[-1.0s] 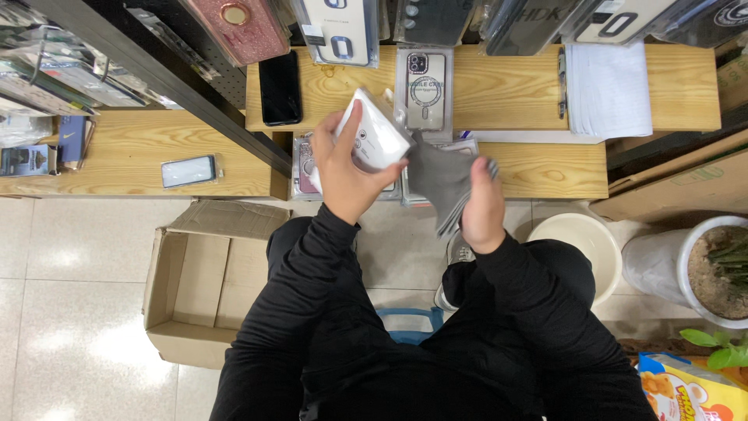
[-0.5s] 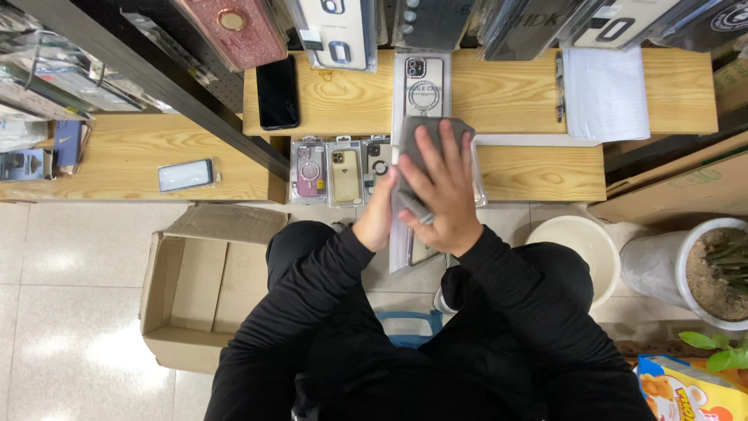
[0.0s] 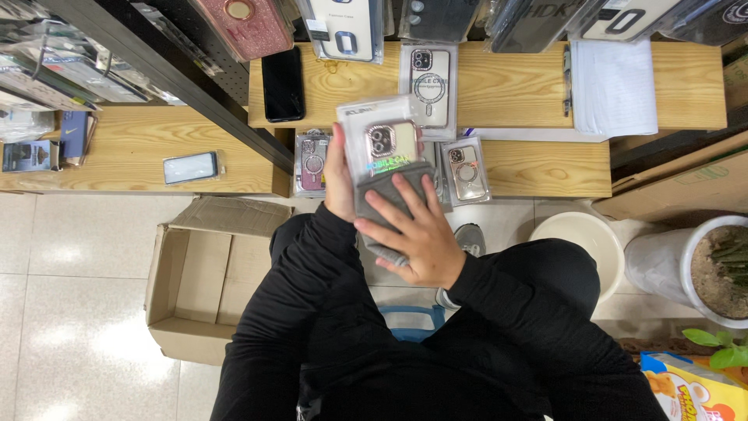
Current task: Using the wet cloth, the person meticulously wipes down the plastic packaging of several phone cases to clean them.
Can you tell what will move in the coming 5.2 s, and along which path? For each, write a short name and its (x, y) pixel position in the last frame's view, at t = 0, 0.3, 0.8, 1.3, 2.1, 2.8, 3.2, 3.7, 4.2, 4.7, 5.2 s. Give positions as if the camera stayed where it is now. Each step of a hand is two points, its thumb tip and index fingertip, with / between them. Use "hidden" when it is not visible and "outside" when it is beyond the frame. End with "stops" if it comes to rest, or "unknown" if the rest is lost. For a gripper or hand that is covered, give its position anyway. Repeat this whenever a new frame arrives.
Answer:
phone case in clear plastic box: (386, 167) (359, 152) (424, 208) (399, 173) (364, 150) (398, 193) (390, 179) (424, 201) (362, 151) (395, 170) (368, 152)
gray cleaning cloth: (395, 210) (395, 219) (443, 154) (405, 201) (456, 203) (436, 221) (439, 226) (480, 183) (438, 228) (479, 191) (440, 222)
left hand: (339, 136)/(393, 123) (300, 122)/(368, 105) (413, 161)/(446, 160) (347, 137)/(409, 127) (297, 111)/(340, 95) (375, 146)/(394, 150) (356, 140)/(369, 139) (381, 157)/(394, 148) (304, 128)/(312, 116) (345, 136)/(357, 148) (318, 118)/(335, 107)
right hand: (375, 270)/(352, 232) (399, 269)/(368, 239) (417, 217)/(418, 148) (377, 262)/(359, 219) (497, 181)/(487, 178) (441, 296)/(408, 241) (460, 284)/(417, 236) (495, 205)/(478, 159) (446, 237)/(419, 208) (529, 190)/(489, 155) (453, 220)/(422, 193)

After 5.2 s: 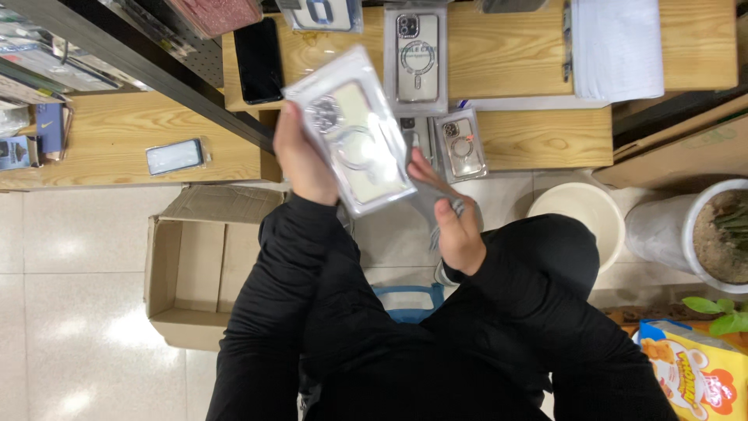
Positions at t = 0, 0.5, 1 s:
phone case in clear plastic box: (351, 133) (329, 112) (423, 187)
gray cleaning cloth: (430, 206) (432, 197) (433, 130)
left hand: (294, 99)/(312, 86) (269, 116)/(320, 71) (406, 151)/(451, 150)
right hand: (443, 204)/(411, 175) (473, 173)/(424, 155) (413, 195)/(421, 113)

